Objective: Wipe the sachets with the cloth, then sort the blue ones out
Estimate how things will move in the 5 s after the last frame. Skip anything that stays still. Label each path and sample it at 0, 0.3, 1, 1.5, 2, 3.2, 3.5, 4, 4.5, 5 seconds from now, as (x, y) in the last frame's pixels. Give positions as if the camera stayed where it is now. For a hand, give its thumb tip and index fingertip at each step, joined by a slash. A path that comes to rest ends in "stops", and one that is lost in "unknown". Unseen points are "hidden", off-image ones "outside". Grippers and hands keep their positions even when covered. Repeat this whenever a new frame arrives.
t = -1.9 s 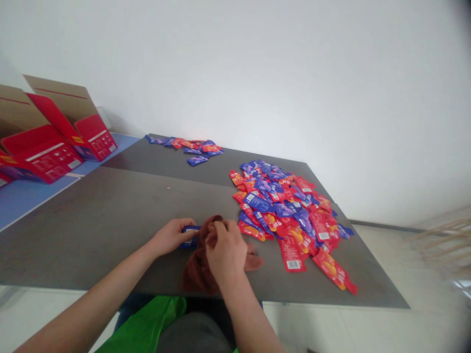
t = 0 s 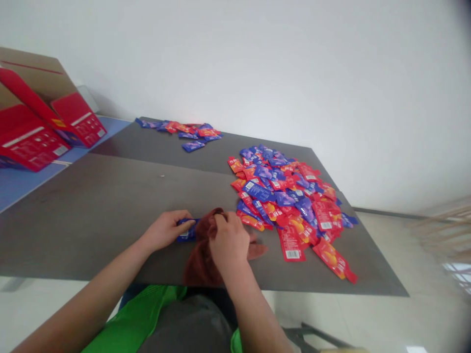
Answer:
brown cloth: (205, 253) (208, 252) (191, 260) (184, 262) (186, 262) (220, 274) (220, 276) (220, 274) (183, 251) (209, 239)
blue sachet: (188, 229) (197, 227) (182, 221) (181, 219) (222, 223) (203, 232) (202, 233) (199, 218) (196, 225) (194, 232)
left hand: (194, 223)/(192, 228) (195, 222)/(192, 227) (194, 222)/(192, 227) (195, 221)/(191, 228) (195, 221)/(190, 229) (187, 248)/(189, 240) (188, 251)/(194, 234) (193, 226)/(187, 227) (189, 232)/(192, 231) (193, 230)/(185, 239)
right hand: (214, 226)/(214, 225) (222, 225)/(222, 225) (203, 230)/(203, 228) (200, 231)/(202, 230) (201, 233)/(204, 230) (236, 244)/(237, 244) (237, 244)/(237, 244) (237, 244)/(238, 245) (182, 223)/(185, 222) (221, 213)/(223, 214)

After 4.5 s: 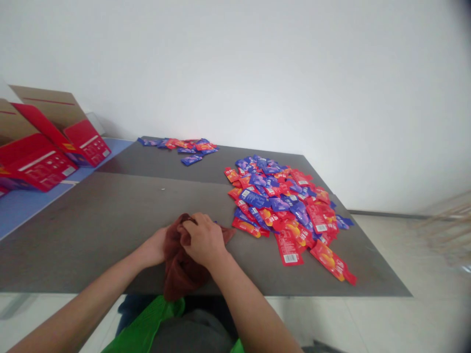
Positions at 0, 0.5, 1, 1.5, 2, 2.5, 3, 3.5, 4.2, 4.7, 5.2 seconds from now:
brown cloth: (183, 260) (208, 247) (213, 256) (213, 249) (213, 249) (209, 260) (212, 254) (214, 248) (211, 259) (222, 240) (199, 264)
blue sachet: (196, 234) (194, 241) (198, 243) (199, 245) (200, 240) (194, 248) (199, 243) (200, 238) (228, 216) (209, 227) (226, 205)
left hand: (189, 241)/(192, 240) (193, 238)/(185, 249) (193, 239)/(189, 247) (193, 239)/(189, 246) (193, 239)/(191, 245) (193, 239)/(189, 246) (194, 239)/(190, 246) (195, 238)/(189, 246) (195, 236)/(189, 245) (202, 231)/(192, 239) (197, 232)/(191, 240)
right hand: (182, 232)/(185, 231) (219, 221)/(221, 222) (224, 227)/(226, 229) (220, 224)/(221, 224) (223, 223)/(224, 223) (214, 231)/(215, 231) (218, 228)/(219, 226) (221, 220)/(223, 221) (209, 227)/(212, 227) (227, 216)/(230, 218) (208, 232)/(210, 228)

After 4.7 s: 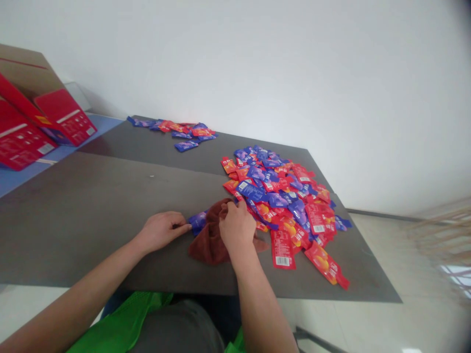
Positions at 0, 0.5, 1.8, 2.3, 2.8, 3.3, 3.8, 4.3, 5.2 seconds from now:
brown cloth: (211, 236) (184, 262) hidden hidden (183, 240) (163, 259) (166, 276) (167, 269) (181, 268)
blue sachet: (199, 222) (219, 198) stops
blue sachet: (186, 146) (186, 146) (186, 146) (183, 148) (176, 161) (203, 224) (200, 219) (195, 219) (194, 218)
left hand: (190, 226)/(180, 233) (185, 227)/(179, 234) (183, 146)/(178, 140) (182, 154)/(177, 149) (174, 162)/(171, 160) (178, 221)/(174, 221) (179, 224)/(179, 226) (182, 224)/(180, 228) (184, 223)/(181, 228)
right hand: (219, 211)/(222, 213) (196, 228)/(199, 224) unknown

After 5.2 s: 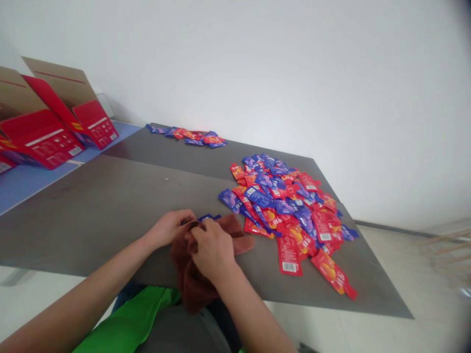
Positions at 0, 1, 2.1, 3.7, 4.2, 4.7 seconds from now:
brown cloth: (194, 267) (197, 271) (206, 262) (220, 281) stops
blue sachet: (206, 220) (205, 220) (205, 218) (202, 230) (201, 230) (206, 225)
left hand: (197, 224)/(194, 229) (198, 223)/(194, 228) (197, 224)/(193, 228) (191, 242)/(191, 237) (193, 256)/(196, 236) (194, 240)/(198, 237)
right hand: (195, 237)/(197, 236) (195, 244)/(194, 240) (204, 233)/(204, 231) (231, 253)/(230, 255) stops

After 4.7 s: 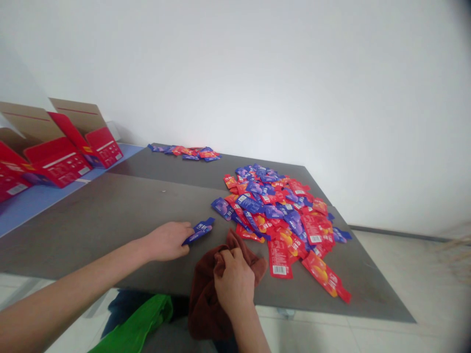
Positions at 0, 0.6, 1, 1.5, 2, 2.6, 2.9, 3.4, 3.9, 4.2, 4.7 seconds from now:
brown cloth: (210, 288) (211, 290) (178, 257) (169, 260) (169, 260) (191, 250) (167, 264) (167, 263) (165, 265) (196, 254) (196, 252)
blue sachet: (199, 231) (193, 236) (172, 226) hidden hidden (180, 238) hidden hidden hidden (183, 242) (184, 242)
left hand: (186, 245)/(190, 243) (180, 237)/(185, 238) (178, 236)/(178, 239) (176, 233)/(181, 234) (176, 236)/(180, 235) (179, 234)/(177, 240) (176, 235)/(180, 237) (177, 234)/(179, 239) (178, 235)/(180, 237) (178, 233)/(176, 241) (179, 233)/(176, 241)
right hand: (221, 260)/(220, 261) (220, 261)/(217, 257) (179, 232)/(183, 233) (173, 234)/(175, 230) (172, 233)/(174, 232) (201, 225)/(203, 227) (172, 236)/(176, 235) (174, 234)/(178, 234) (173, 236)/(176, 235) (202, 227)/(204, 227) (204, 225)/(205, 226)

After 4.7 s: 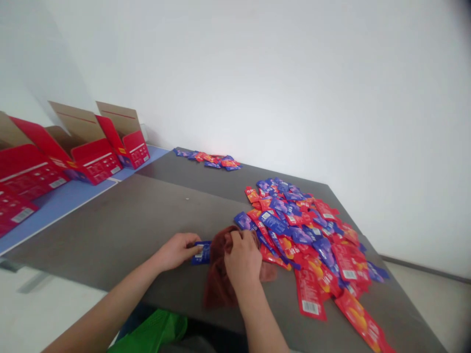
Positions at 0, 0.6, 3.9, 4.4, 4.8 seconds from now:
brown cloth: (221, 270) (195, 278) hidden hidden hidden
blue sachet: (202, 252) hidden (250, 237) stops
red sachet: (230, 163) (230, 163) (230, 163) (235, 163) (227, 175)
left hand: (204, 246)/(200, 253) (200, 249)/(203, 251) (235, 161)/(224, 157) (232, 171)/(225, 167) (218, 182)/(215, 181)
right hand: (229, 240)/(230, 241) (199, 248)/(201, 248) unknown

